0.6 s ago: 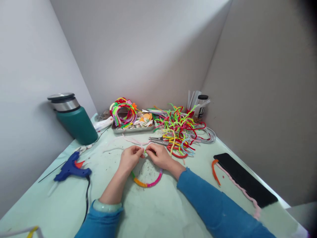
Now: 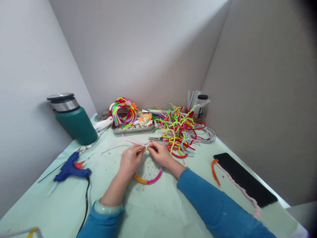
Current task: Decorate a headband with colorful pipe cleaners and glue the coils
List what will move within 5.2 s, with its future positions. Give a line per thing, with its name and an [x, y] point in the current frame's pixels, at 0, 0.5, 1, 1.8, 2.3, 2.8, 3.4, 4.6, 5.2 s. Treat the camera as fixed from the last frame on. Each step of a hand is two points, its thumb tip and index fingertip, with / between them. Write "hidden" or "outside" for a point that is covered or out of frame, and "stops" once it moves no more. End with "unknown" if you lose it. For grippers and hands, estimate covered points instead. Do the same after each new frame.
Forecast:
headband wrapped in multicolored pipe cleaners: [151, 182] [151, 182] [151, 183] [152, 183] [151, 179] [151, 177] [150, 182] [153, 188] [154, 189]
pale pink pipe cleaner: [122, 146] [123, 146] [121, 150] [117, 158] [116, 161] [119, 152] [117, 165] [137, 156] [117, 161]
left hand: [143, 150]/[147, 148] [144, 150]/[145, 151] [144, 151]/[144, 157] [145, 153]/[141, 146] [141, 150]/[133, 143] [145, 154]/[145, 154] [143, 149]/[144, 148] [138, 144]/[139, 142] [144, 151]/[147, 151]
right hand: [150, 149]/[148, 150] [149, 150]/[148, 152] [150, 150]/[148, 152] [150, 150]/[144, 150] [152, 147]/[147, 147] [152, 147]/[147, 146] [150, 150]/[145, 150] [148, 153]/[149, 156] [148, 154]/[148, 157]

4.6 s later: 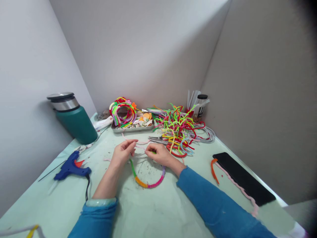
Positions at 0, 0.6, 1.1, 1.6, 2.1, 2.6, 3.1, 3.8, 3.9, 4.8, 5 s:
headband wrapped in multicolored pipe cleaners: [152, 186] [153, 188] [153, 189] [156, 189] [156, 185] [148, 181] [149, 179] [147, 179] [147, 179] [149, 176] [150, 175]
pale pink pipe cleaner: [136, 155] [117, 160] [142, 155] [137, 159] [140, 153] [145, 149] [142, 148] [117, 165] [117, 165] [117, 162] [117, 161]
left hand: [137, 143]/[138, 141] [143, 150]/[146, 150] [144, 152]/[144, 153] [145, 153]/[144, 153] [148, 152]/[148, 154] [147, 148]/[145, 156] [146, 149]/[147, 149] [145, 149]/[146, 148] stops
right hand: [147, 152]/[148, 155] [147, 153]/[147, 156] [146, 153]/[145, 153] [147, 152]/[144, 153] [149, 148]/[145, 150] [148, 148]/[145, 147] [146, 149]/[144, 147] [147, 149]/[145, 147] [147, 149]/[145, 148] [149, 146]/[147, 146] [150, 146]/[147, 147]

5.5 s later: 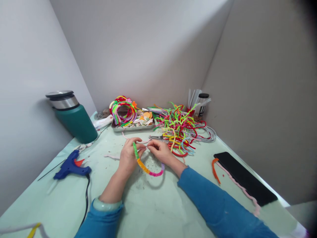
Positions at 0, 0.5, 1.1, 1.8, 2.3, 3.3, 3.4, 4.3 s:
headband wrapped in multicolored pipe cleaners: [154, 175] [154, 175] [152, 176] [157, 180] [161, 181] [158, 190] [159, 190] [157, 181]
pale pink pipe cleaner: [118, 158] [118, 159] [119, 160] [144, 153] [144, 154] [142, 157] [142, 157] [146, 149]
right hand: [150, 147]/[148, 148] [148, 150]/[147, 152] [148, 151]/[147, 154] [150, 152]/[148, 154] [152, 154]/[150, 156] [148, 156]/[147, 152] [149, 156]/[146, 153] [150, 148]/[148, 148]

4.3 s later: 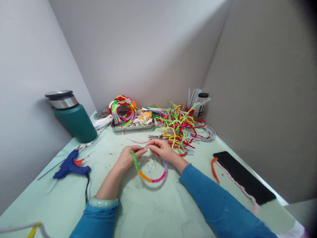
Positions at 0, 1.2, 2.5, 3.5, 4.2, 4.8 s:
headband wrapped in multicolored pipe cleaners: [156, 180] [155, 177] [155, 178] [152, 190] [156, 190] [156, 189]
pale pink pipe cleaner: [146, 149] [144, 148] [145, 148] [142, 150] [140, 156] [143, 154]
right hand: [149, 147]/[147, 148] [150, 147]/[148, 148] [148, 154]/[151, 157] [149, 155]/[150, 158] [145, 156]/[146, 158] [146, 153]/[145, 151]

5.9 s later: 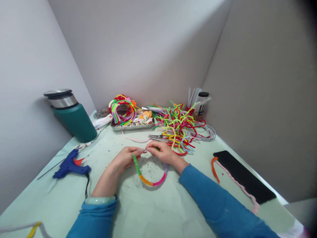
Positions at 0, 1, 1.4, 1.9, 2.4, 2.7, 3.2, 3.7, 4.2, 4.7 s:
headband wrapped in multicolored pipe cleaners: [157, 184] [150, 181] [150, 181] [153, 186] [156, 191] [155, 192] [155, 191] [157, 191] [156, 191] [152, 183]
left hand: [146, 151]/[146, 154] [144, 152]/[145, 151] [145, 150]/[146, 150] [143, 150]/[145, 150] [145, 152]/[144, 153] [146, 152]/[145, 154] [147, 151]/[145, 153] [149, 155]/[147, 156] [149, 154]/[144, 161] [146, 155]/[146, 156]
right hand: [149, 150]/[146, 151] [149, 149]/[147, 150] [149, 150]/[146, 151] [147, 155]/[146, 155] [147, 155]/[148, 158] [147, 155]/[149, 158] [148, 154]/[147, 151] [151, 153]/[146, 153] [148, 151]/[149, 154] [149, 149]/[149, 151]

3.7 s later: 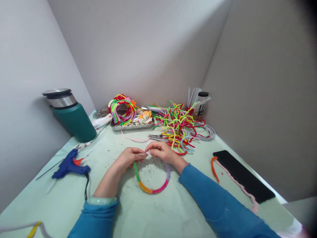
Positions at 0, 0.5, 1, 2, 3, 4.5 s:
headband wrapped in multicolored pipe cleaners: [157, 191] [156, 191] [152, 183] [152, 184] [154, 189] [126, 150]
pale pink pipe cleaner: [142, 155] [146, 154] [146, 151] [144, 150] [140, 154] [137, 116]
left hand: [149, 155]/[147, 156] [149, 154]/[144, 161] [146, 155]/[146, 156] [144, 150]/[146, 150] [142, 150]/[143, 151] [147, 145]/[149, 141]
right hand: [151, 152]/[146, 153] [148, 151]/[149, 153] [149, 148]/[149, 151] [149, 153]/[147, 154] [148, 155]/[148, 158] [150, 141]/[149, 138]

